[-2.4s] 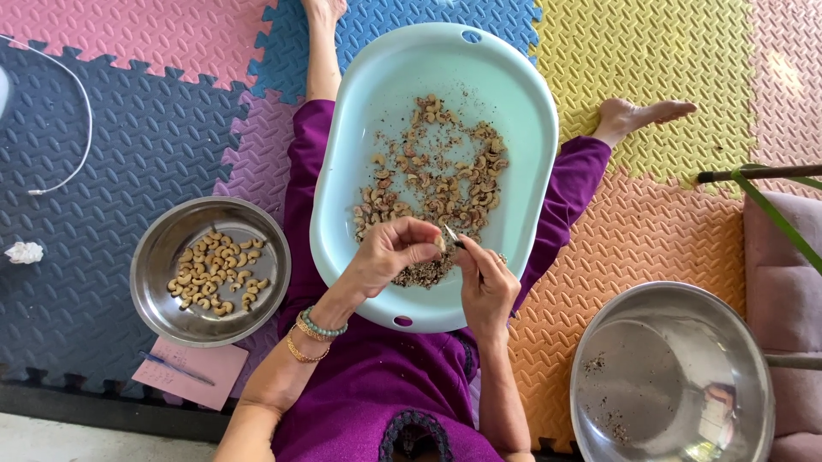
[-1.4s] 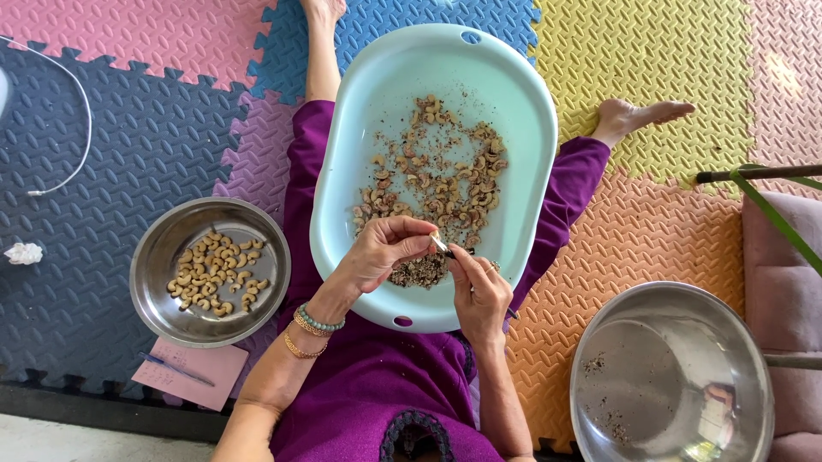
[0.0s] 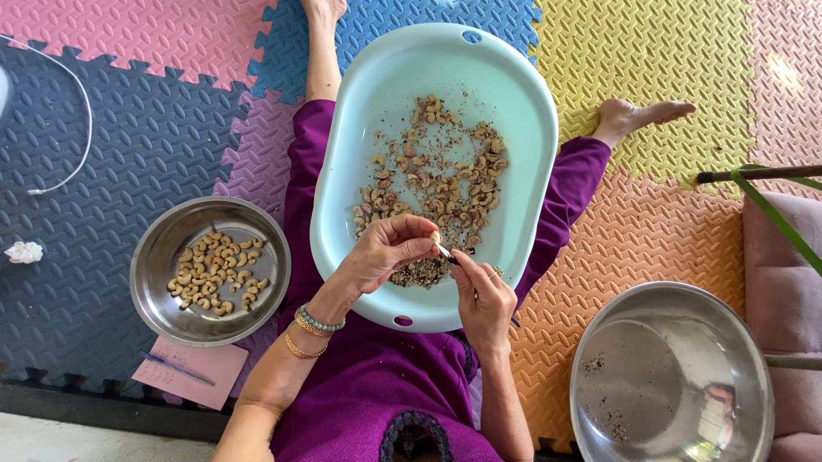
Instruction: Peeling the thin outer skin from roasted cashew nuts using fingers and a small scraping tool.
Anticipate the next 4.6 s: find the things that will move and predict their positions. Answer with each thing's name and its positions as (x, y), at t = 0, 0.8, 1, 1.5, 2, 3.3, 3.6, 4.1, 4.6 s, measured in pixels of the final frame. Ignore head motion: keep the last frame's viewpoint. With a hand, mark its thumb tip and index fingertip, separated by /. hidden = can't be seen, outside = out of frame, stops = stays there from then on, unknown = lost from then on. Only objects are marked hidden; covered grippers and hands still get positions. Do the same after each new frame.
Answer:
small black-handled scraping knife: (465, 272) (469, 269) (468, 268) (469, 268) (464, 270) (472, 275) (479, 273) stops
cashew nut: hidden hidden hidden hidden hidden hidden (460, 155) (457, 192) (457, 224)
left hand: (430, 240)/(434, 227) (427, 240)/(433, 232) (430, 244)/(436, 233) (424, 235)/(435, 224) (424, 237)/(435, 227) (439, 169)/(445, 165) (449, 169)/(461, 161) (452, 195)/(460, 187) (452, 229)/(454, 210)
right hand: (457, 267)/(454, 253) (460, 262)/(455, 250) (458, 263)/(454, 250) (461, 261)/(457, 247) (457, 263)/(455, 249) (460, 264)/(460, 251) (465, 264)/(465, 251) (473, 260)/(471, 248) (472, 260)/(469, 247)

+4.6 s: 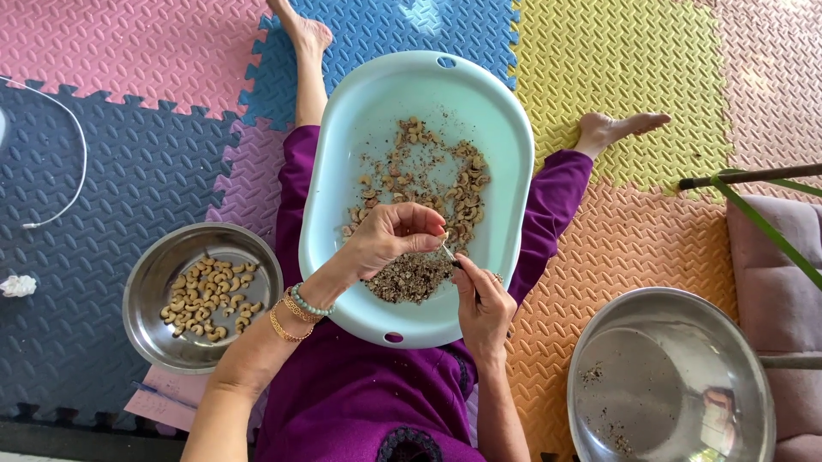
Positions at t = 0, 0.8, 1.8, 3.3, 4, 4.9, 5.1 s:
left hand: (438, 241)/(439, 223) (440, 243)/(439, 216) (425, 238)/(429, 215) (431, 239)/(427, 217) (424, 238)/(423, 217) stops

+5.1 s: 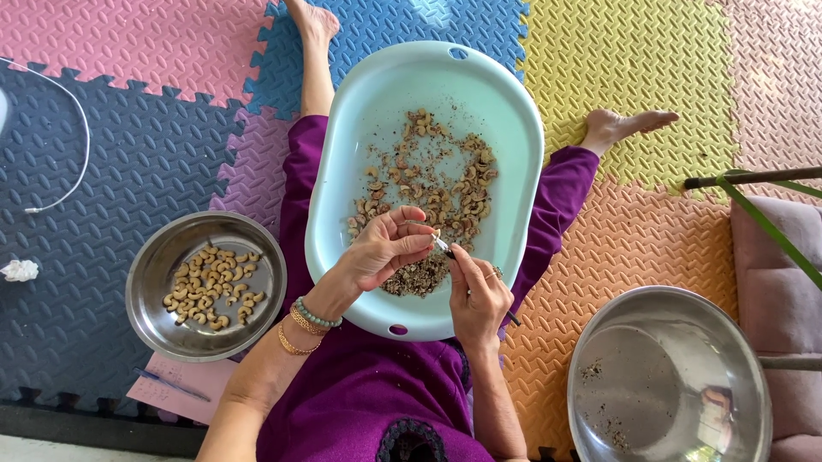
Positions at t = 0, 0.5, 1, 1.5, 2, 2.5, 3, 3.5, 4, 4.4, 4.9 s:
small black-handled scraping knife: (466, 269) (466, 272) (458, 277) (477, 267) (471, 278) (471, 274) (478, 281) (481, 285) (489, 278) (481, 274) (482, 280)
cashew nut: (435, 234) (435, 237) (423, 242) (435, 248) (438, 241) (412, 291) hidden hidden hidden hidden hidden
cashew nut: hidden hidden hidden hidden hidden hidden hidden (479, 163) (448, 196) (454, 234) (453, 236)
left hand: (425, 235)/(422, 216) (425, 240)/(416, 216) (416, 247)/(398, 225) (429, 249)/(412, 226) (427, 243)/(422, 226) (404, 287)/(399, 274) (295, 235)/(297, 219) (470, 175)/(482, 163) (449, 194)/(446, 198) (447, 233)/(456, 227) (444, 253)/(454, 231)
right hand: (455, 259)/(453, 246) (453, 263)/(451, 250) (447, 269)/(444, 256) (470, 263)/(467, 246) (461, 270)/(458, 257) (460, 263)/(457, 250) (465, 272)/(463, 259) (465, 272)/(465, 263) (473, 266)/(472, 253) (469, 264)/(465, 252) (467, 271)/(463, 260)

